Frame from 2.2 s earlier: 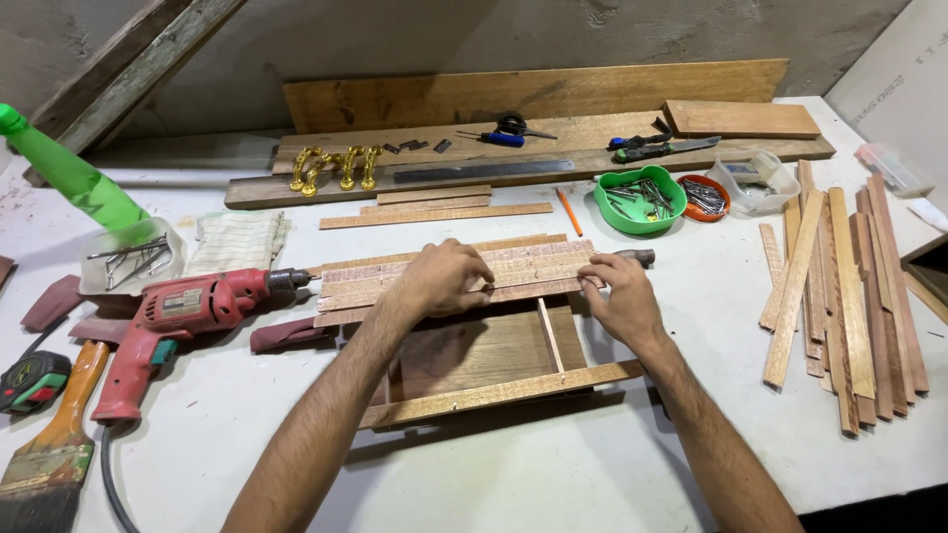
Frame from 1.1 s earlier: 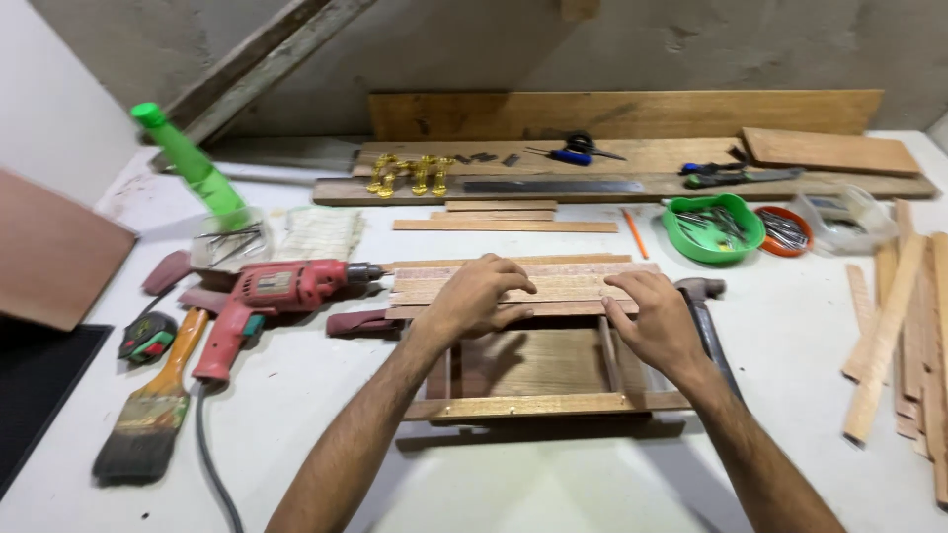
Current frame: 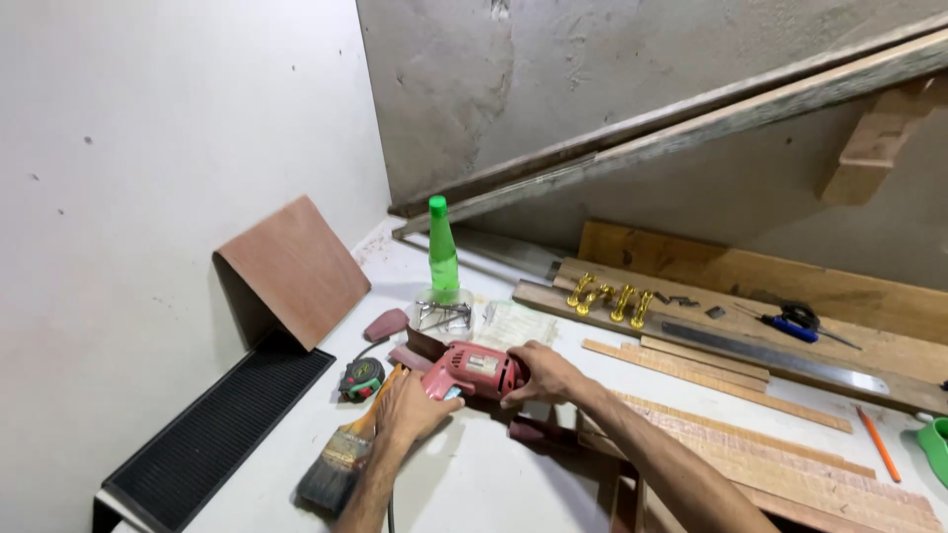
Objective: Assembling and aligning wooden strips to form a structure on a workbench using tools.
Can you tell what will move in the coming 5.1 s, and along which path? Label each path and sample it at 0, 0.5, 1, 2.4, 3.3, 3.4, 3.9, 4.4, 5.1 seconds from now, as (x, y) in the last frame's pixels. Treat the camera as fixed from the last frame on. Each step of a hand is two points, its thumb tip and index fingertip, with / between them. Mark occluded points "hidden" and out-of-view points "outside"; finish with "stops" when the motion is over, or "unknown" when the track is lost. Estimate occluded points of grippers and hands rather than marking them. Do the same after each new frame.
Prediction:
red electric drill: (474, 367) (472, 341) (570, 354) (584, 367) (780, 401) (811, 408) (851, 419) (876, 416) (874, 414)
left hand: (460, 402)/(423, 378) (460, 394)/(420, 369) (570, 388)/(547, 365) (588, 401)/(558, 375) (807, 417)/(760, 387) (842, 424)/(792, 392) (907, 443)/(852, 398) outside/(882, 397) (947, 447)/(881, 393)
right hand: (506, 409)/(512, 354) (514, 394)/(514, 321) (611, 432)/(607, 351) (607, 439)/(609, 365) (790, 489)/(816, 405) (818, 496)/(848, 417) (845, 502)/(884, 428) (829, 476)/(888, 418) (824, 474)/(882, 419)

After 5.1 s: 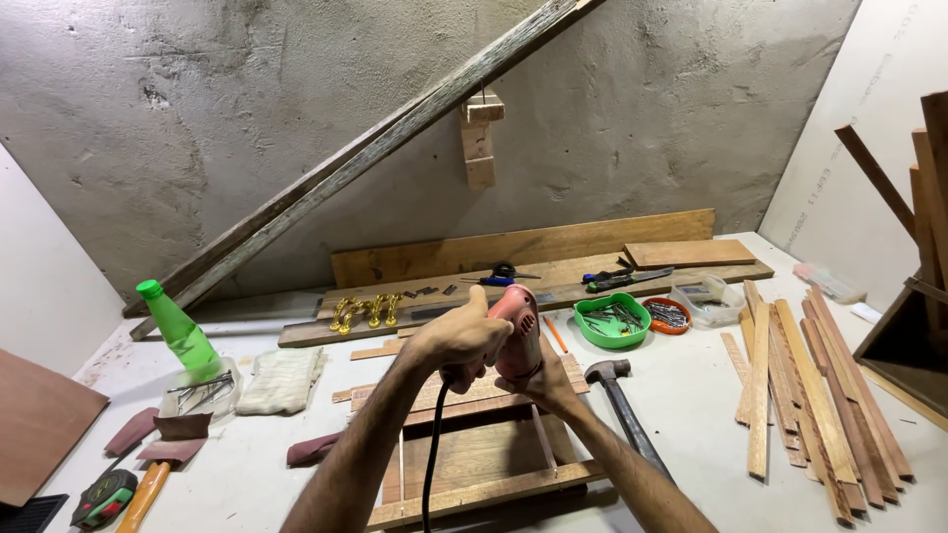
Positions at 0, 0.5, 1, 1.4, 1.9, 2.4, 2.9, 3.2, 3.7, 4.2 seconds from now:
red electric drill: (512, 327) (513, 329) (484, 332) (311, 413) (227, 508) (229, 520) (199, 515) (203, 494) stops
left hand: (501, 329)/(477, 312) (504, 331)/(472, 307) (466, 350)/(437, 336) (274, 457)/(252, 459) outside outside (261, 492)/(240, 507) (392, 439)/(375, 441) (587, 377)/(572, 373) (659, 321)/(658, 313)
right hand: (495, 383)/(514, 328) (496, 386)/(513, 330) (486, 389)/(495, 329) (365, 439)/(330, 373) (264, 464)/(197, 463) (256, 456)/(186, 480) (265, 434)/(235, 437) (389, 397)/(379, 391) (611, 357)/(611, 352) (696, 321)/(696, 322)

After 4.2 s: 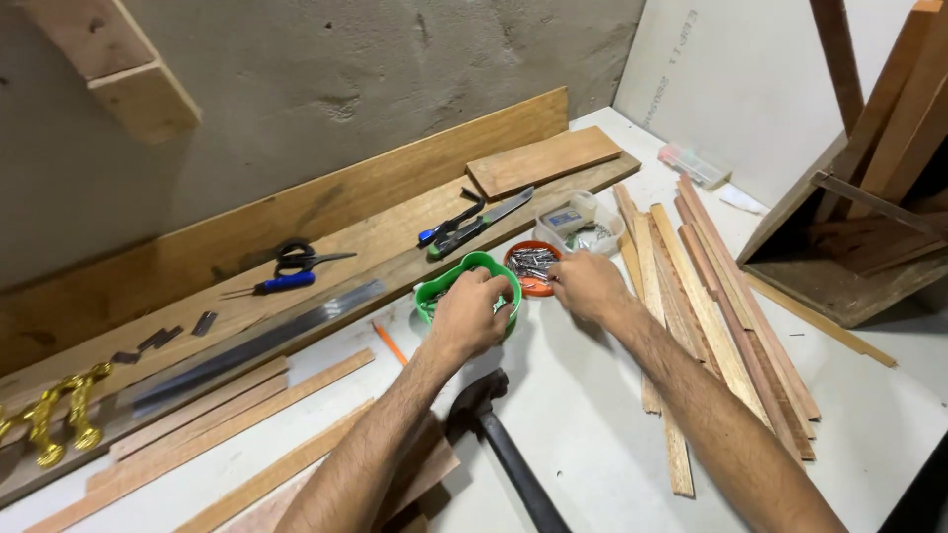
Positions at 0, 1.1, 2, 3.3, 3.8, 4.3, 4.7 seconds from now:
claw hammer with black handle: (511, 459) (511, 459) (511, 459) (423, 519) (415, 505) (414, 510) (425, 531)
left hand: (510, 312)/(508, 299) (527, 299)/(522, 286) (487, 352)/(486, 338) (353, 508)/(348, 503) (353, 508)/(347, 502) stops
right hand: (555, 284)/(555, 281) (548, 278)/(549, 273) (502, 336)/(497, 347) (372, 518)/(379, 473) (369, 507)/(367, 468) (367, 508)/(366, 468) (370, 524)/(372, 470)

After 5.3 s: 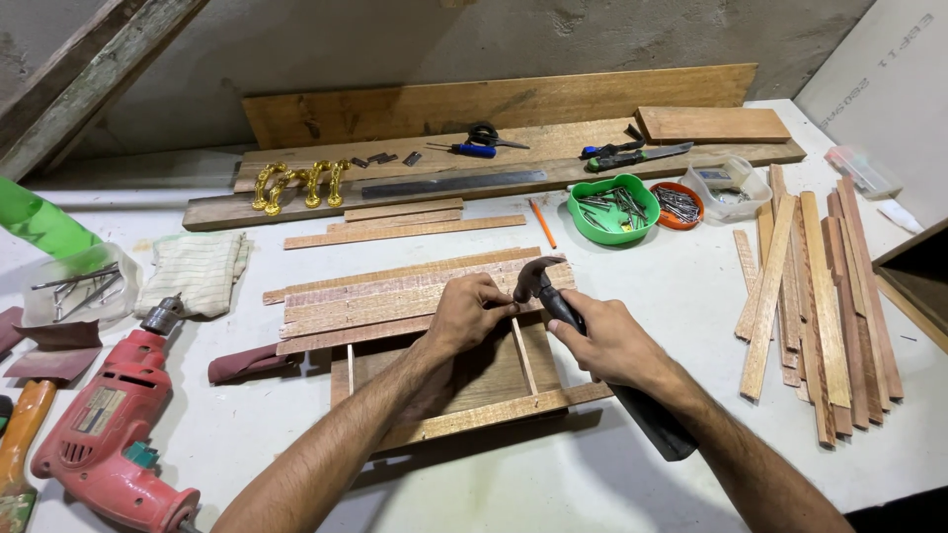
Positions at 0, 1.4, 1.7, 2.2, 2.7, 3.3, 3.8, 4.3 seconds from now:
left hand: (515, 310)/(513, 301) (509, 314)/(512, 303) (510, 311)/(508, 300) (512, 315)/(500, 278) stops
right hand: (553, 324)/(554, 320) (554, 319)/(555, 317) (552, 320)/(551, 313) (548, 328)/(553, 323) (547, 333)/(542, 302) (546, 333)/(542, 306) (548, 334)/(544, 310) (543, 334)/(537, 306)

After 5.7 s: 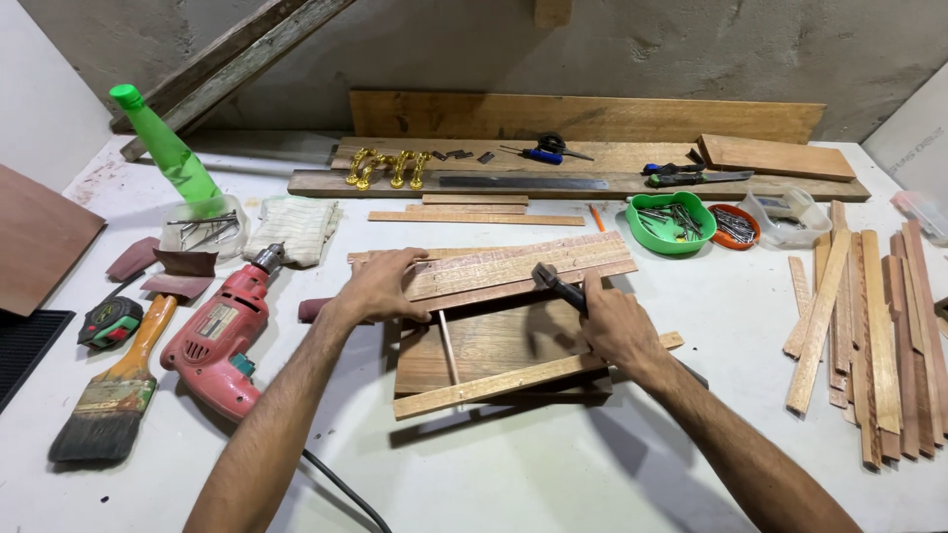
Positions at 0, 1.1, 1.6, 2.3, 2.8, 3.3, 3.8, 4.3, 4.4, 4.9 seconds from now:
claw hammer with black handle: (604, 320) (525, 303) (527, 303) (552, 303) (510, 266) stops
wooden slatted frame: (518, 311) (531, 307) (532, 306) (520, 314) (482, 341) stops
thin reddish wooden strip: (504, 290) (502, 294) (505, 293) (527, 289) hidden hidden hidden hidden hidden hidden
left hand: (429, 321)/(424, 256) (399, 315)/(385, 300) (401, 315)/(393, 309) (509, 288)/(500, 284) (663, 254)/(656, 245) (736, 231)/(738, 220) (733, 223)/(738, 216) (743, 212)/(751, 205) (740, 211)/(753, 200) (638, 262)/(645, 250)
right hand: (592, 307)/(596, 298) (489, 293)/(497, 289) (491, 291)/(497, 286) (539, 300)/(552, 282) (693, 260)/(694, 259) (752, 231)/(745, 227) (740, 232)/(734, 228) (762, 211)/(757, 216) (754, 211)/(753, 216) (647, 254)/(648, 250)

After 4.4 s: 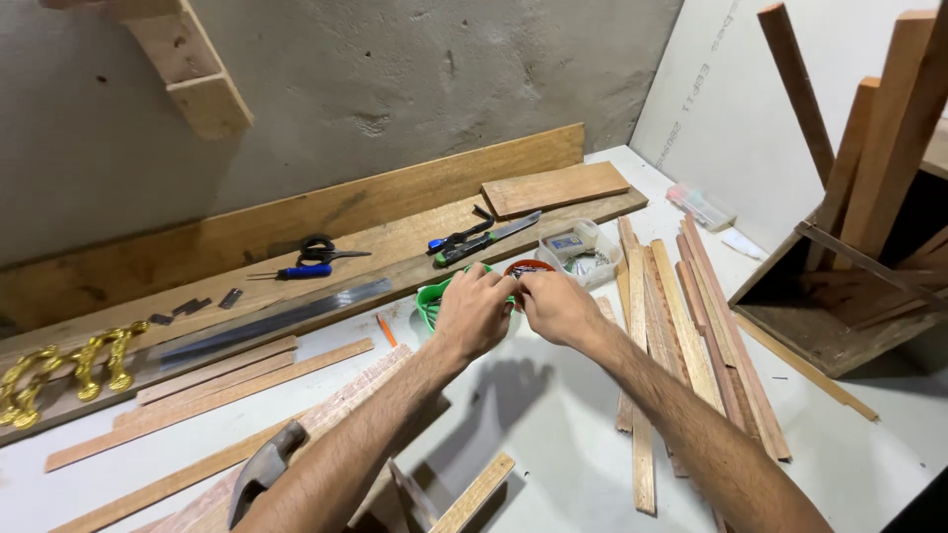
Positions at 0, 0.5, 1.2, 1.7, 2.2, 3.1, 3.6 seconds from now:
claw hammer with black handle: (270, 465) (270, 465) (349, 486) outside outside stops
wooden slatted frame: (341, 474) (341, 474) (358, 436) (350, 453) (332, 478) outside outside
left hand: (505, 306)/(513, 292) (394, 440)/(393, 427) outside outside outside outside outside
right hand: (524, 294)/(527, 297) (404, 423)/(410, 408) (292, 508)/(304, 464) outside/(239, 516) outside/(208, 527) outside/(209, 523) outside/(205, 529)

